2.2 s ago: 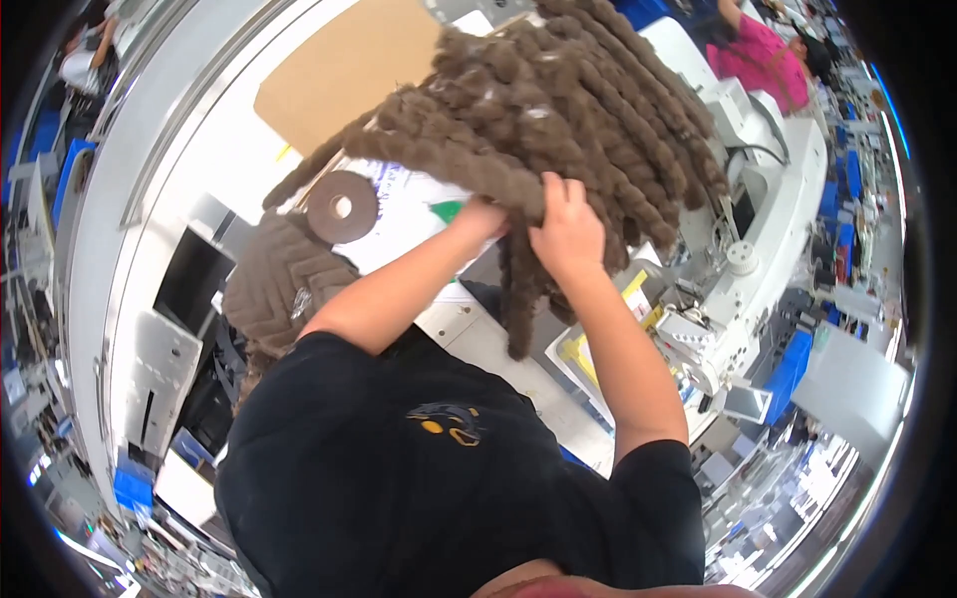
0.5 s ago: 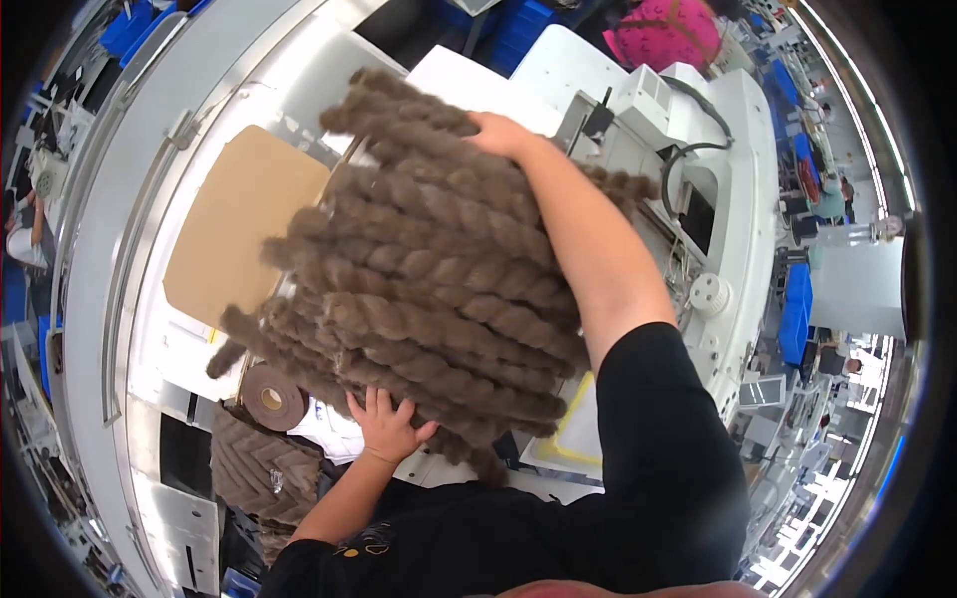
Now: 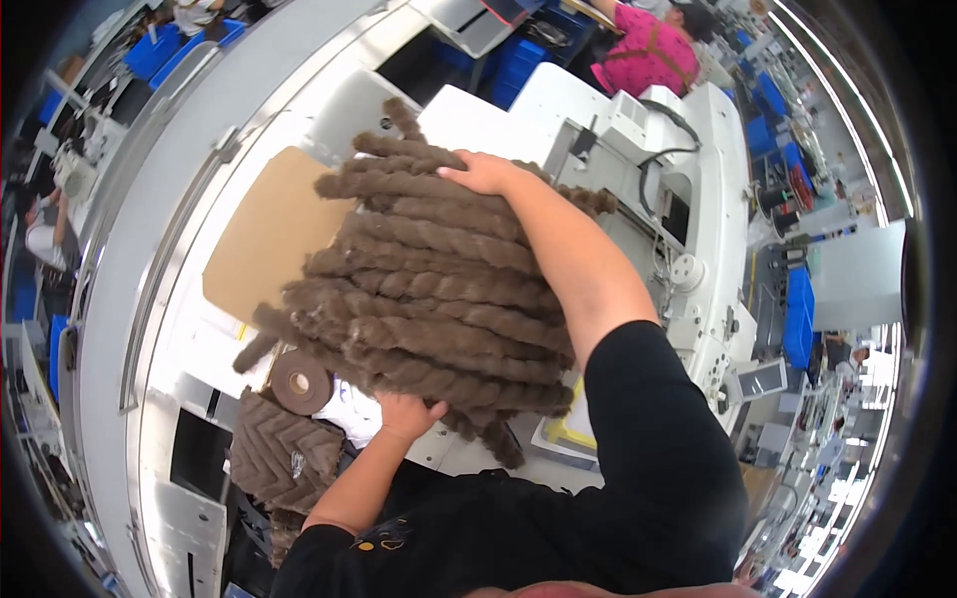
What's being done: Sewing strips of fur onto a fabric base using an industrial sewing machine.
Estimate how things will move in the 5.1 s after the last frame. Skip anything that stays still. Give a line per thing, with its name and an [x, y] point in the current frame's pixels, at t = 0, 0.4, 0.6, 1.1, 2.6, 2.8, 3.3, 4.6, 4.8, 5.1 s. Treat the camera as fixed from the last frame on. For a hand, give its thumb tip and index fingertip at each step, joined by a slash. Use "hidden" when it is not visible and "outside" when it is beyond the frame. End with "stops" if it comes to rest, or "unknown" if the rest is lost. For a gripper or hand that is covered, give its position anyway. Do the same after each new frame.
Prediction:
pile of brown fur strips: [434, 284] [455, 280] [440, 299] [450, 295] [450, 295] [450, 295] [450, 295] [480, 306] [498, 327] [482, 298]
long brown fur strip: [257, 348] [257, 348] [273, 327] [199, 316] [510, 459] [535, 447] [558, 470] [642, 411] stops
left hand: [445, 404]/[423, 376] [327, 368]/[315, 361] [261, 332]/[259, 326] [194, 318]/[189, 316] [500, 451]/[512, 436] [515, 446]/[527, 434] [564, 477]/[582, 468] [525, 295]/[556, 269] [561, 389]/[581, 369] [524, 360]/[539, 345]
right hand: [438, 174]/[455, 154] [477, 130]/[490, 115] [485, 182]/[484, 165] [554, 512]/[571, 521] [540, 453]/[533, 451] [545, 451]/[540, 445] [577, 499]/[587, 491] [643, 456]/[648, 447] [644, 460]/[651, 448] [647, 458]/[655, 445]

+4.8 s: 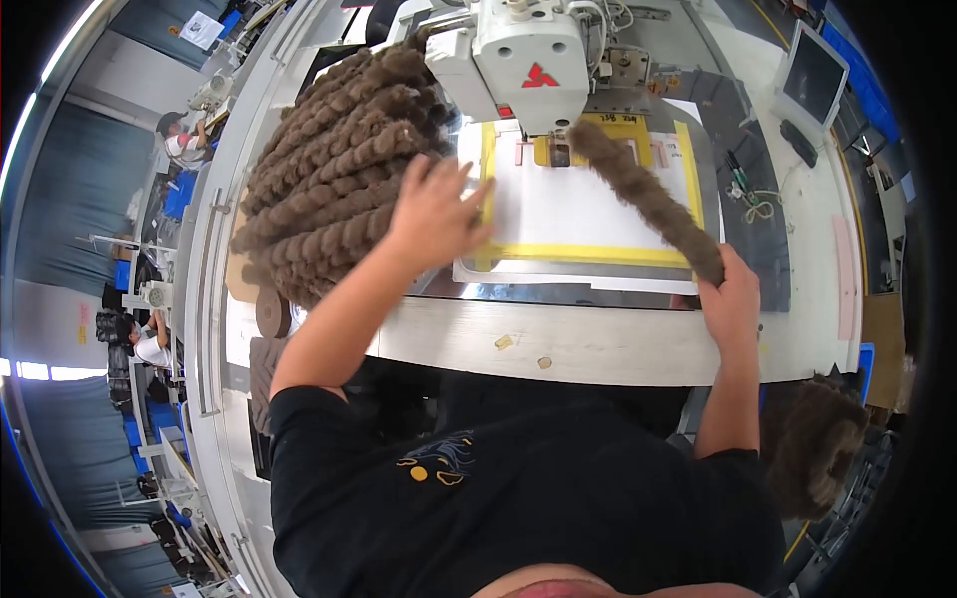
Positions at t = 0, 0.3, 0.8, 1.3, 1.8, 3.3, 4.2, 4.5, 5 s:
pile of brown fur strips: [341, 179] [341, 172] [340, 183] [328, 197] [323, 227] stops
long brown fur strip: [648, 197] [646, 186] [635, 217] [576, 233] [513, 241] [491, 233] [307, 201] stops
chevron fur panel with black straps: [265, 377] [265, 377] [265, 377] [265, 377] [265, 377] [265, 377] [282, 386] [271, 385] [273, 383]
left hand: [474, 211]/[475, 173] [424, 206]/[429, 182] [397, 222]/[396, 192] [403, 256]/[396, 247] [517, 167]/[509, 159] [503, 298]/[498, 268] [265, 404]/[265, 419] [308, 389]/[283, 380] [293, 390]/[290, 384]
right hand: [708, 276]/[707, 252] [710, 270]/[711, 242] [731, 279]/[727, 250] [696, 269]/[689, 239] [606, 248]/[588, 188] [642, 267]/[627, 233] [594, 230]/[588, 219] stops

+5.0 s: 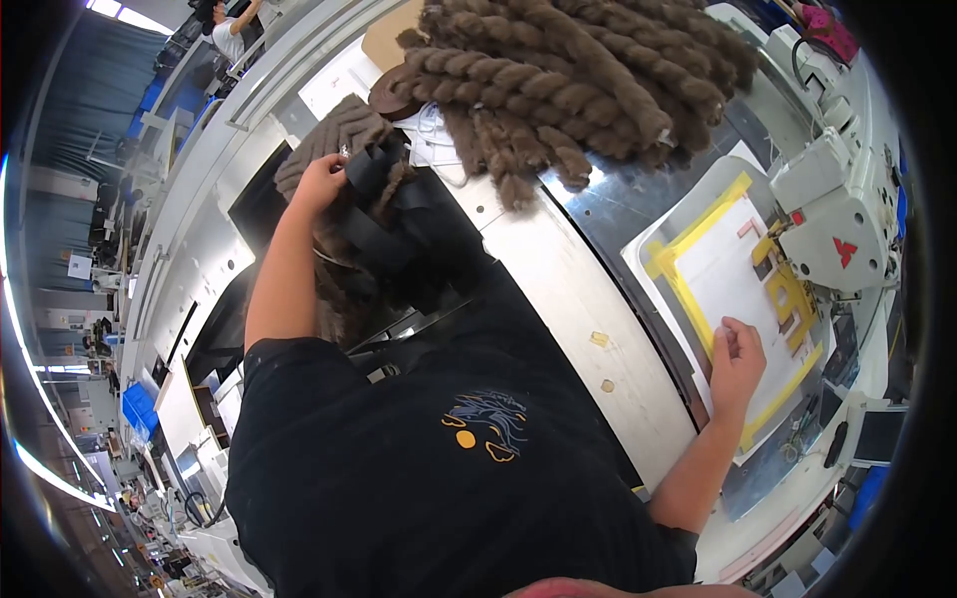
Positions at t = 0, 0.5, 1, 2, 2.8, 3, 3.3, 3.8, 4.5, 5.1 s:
chevron fur panel with black straps: [336, 152] [335, 156] [332, 154] [343, 148] [340, 150] [341, 158] [343, 151] [324, 170] [778, 269] [775, 420]
left hand: [343, 174]/[345, 165] [342, 169]/[351, 163] [341, 167]/[338, 161] [349, 179]/[350, 172] [335, 169]/[340, 167] [323, 173]/[327, 170] [345, 175]/[344, 166] [303, 122]/[313, 119] [704, 206]/[731, 197] [717, 334]/[760, 317]
right hand: [722, 333]/[725, 321] [721, 334]/[724, 323] [720, 333]/[723, 323] [708, 334]/[709, 325] [706, 330]/[707, 323] [705, 330]/[707, 322] [705, 330]/[706, 322] [704, 329]/[705, 321] [726, 348]/[799, 320] [775, 453]/[796, 439]

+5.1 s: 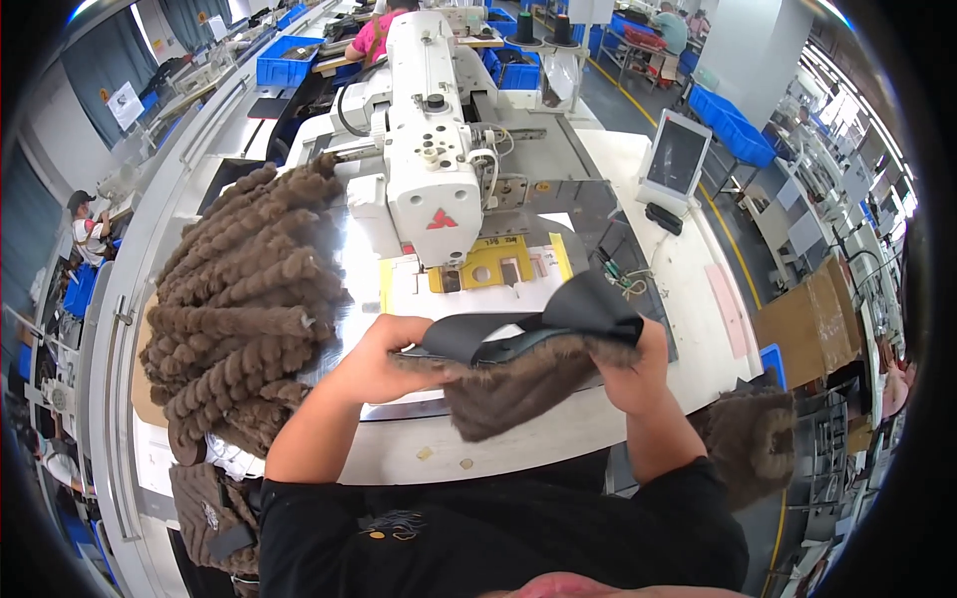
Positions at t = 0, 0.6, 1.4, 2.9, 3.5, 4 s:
chevron fur panel with black straps: [516, 366] [490, 407] [480, 392] [506, 402] [506, 402] [497, 412]
left hand: [444, 377]/[453, 330] [449, 368]/[453, 356] [437, 360]/[442, 346] [471, 561]/[528, 506] outside [464, 333]/[448, 331]
right hand: [580, 347]/[581, 319] [549, 366]/[557, 336] [520, 332]/[520, 318] [761, 450]/[817, 387] [816, 460]/[836, 419] [556, 323]/[581, 332]

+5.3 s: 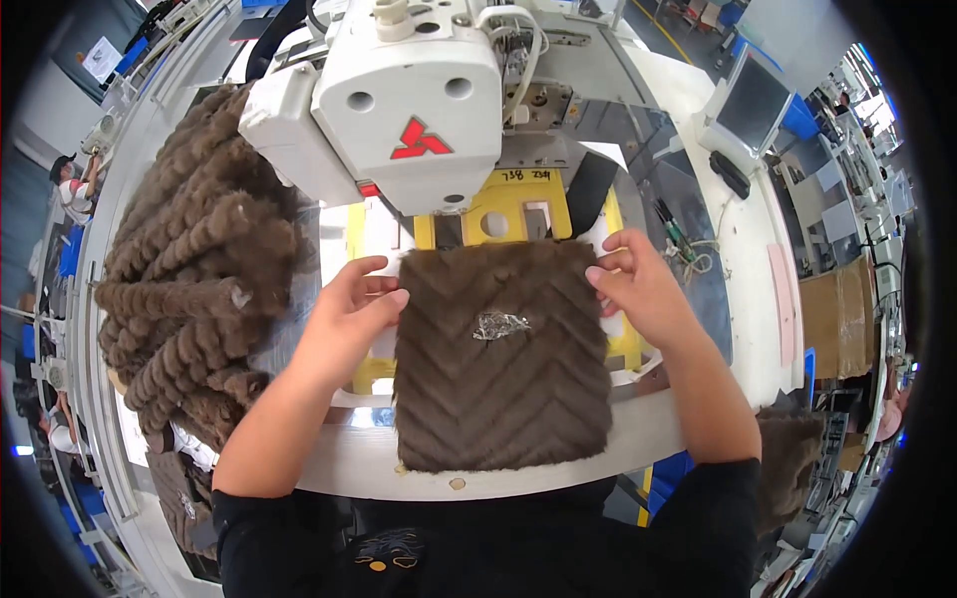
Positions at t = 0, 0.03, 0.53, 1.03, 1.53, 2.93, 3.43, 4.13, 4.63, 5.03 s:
chevron fur panel with black straps: [502, 356] [506, 358] [502, 369] [502, 327] [502, 329] [497, 324] [503, 326] [498, 323] [499, 320] [496, 335]
left hand: [397, 284]/[383, 256] [403, 288]/[387, 258] [417, 317]/[417, 285] [410, 264]/[401, 233] [396, 272]/[394, 263] [411, 273]/[408, 237] [402, 266]/[406, 237] [410, 260]/[408, 241] [211, 306]/[213, 281] [236, 272]/[243, 261]
right hand: [592, 264]/[601, 255] [590, 268]/[602, 259] [582, 294]/[585, 265] [578, 251]/[579, 226] [575, 263]/[576, 233] [592, 245]/[585, 219] [585, 247]/[575, 219] [585, 246]/[579, 210] [581, 239]/[575, 204] [577, 237]/[579, 210]

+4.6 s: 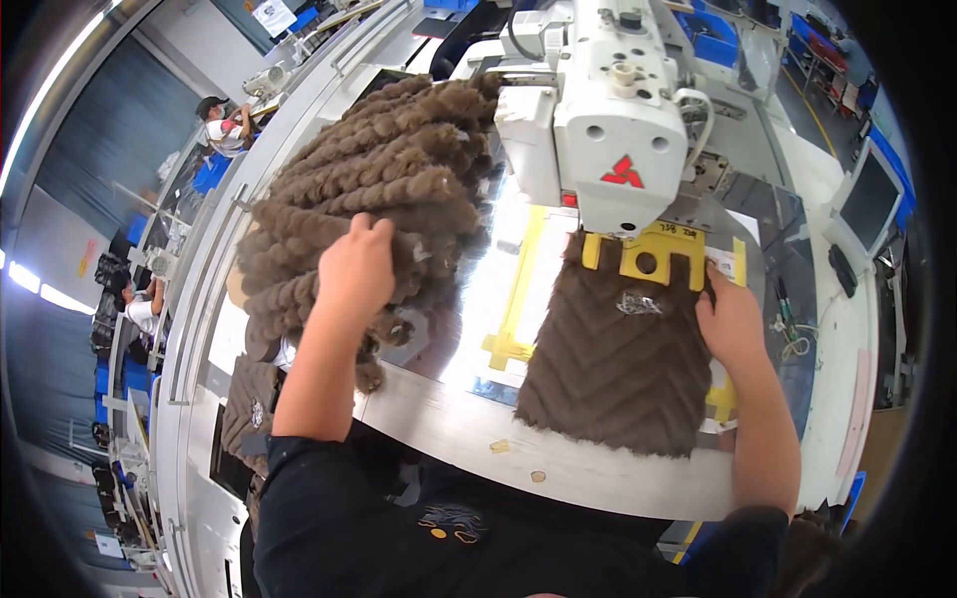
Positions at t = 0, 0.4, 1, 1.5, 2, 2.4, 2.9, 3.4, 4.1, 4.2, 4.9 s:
long brown fur strip: [329, 232] [362, 225] [443, 176] [569, 273] [628, 302] [624, 330] [598, 331] [651, 401] [637, 369] [611, 362] [584, 386]
chevron fur panel with black straps: [625, 347] [625, 353] [631, 367] stops
left hand: [382, 254]/[391, 234] [429, 231]/[438, 224] [479, 214]/[493, 186] [394, 240]/[414, 168] [585, 353]/[598, 243] [596, 362]/[606, 295] [579, 316]/[589, 274] [608, 350]/[630, 330] [663, 319]/[661, 292] [653, 298]/[662, 264] [580, 308]/[615, 287]
right hand: [709, 297]/[711, 265] [708, 291]/[714, 269] [687, 315]/[691, 288] [661, 372]/[681, 302] [703, 356]/[705, 318] [701, 362]/[700, 325] [623, 408]/[632, 380] [623, 382]/[643, 309] [687, 259]/[688, 257] [683, 246]/[682, 250] [618, 263]/[631, 263]

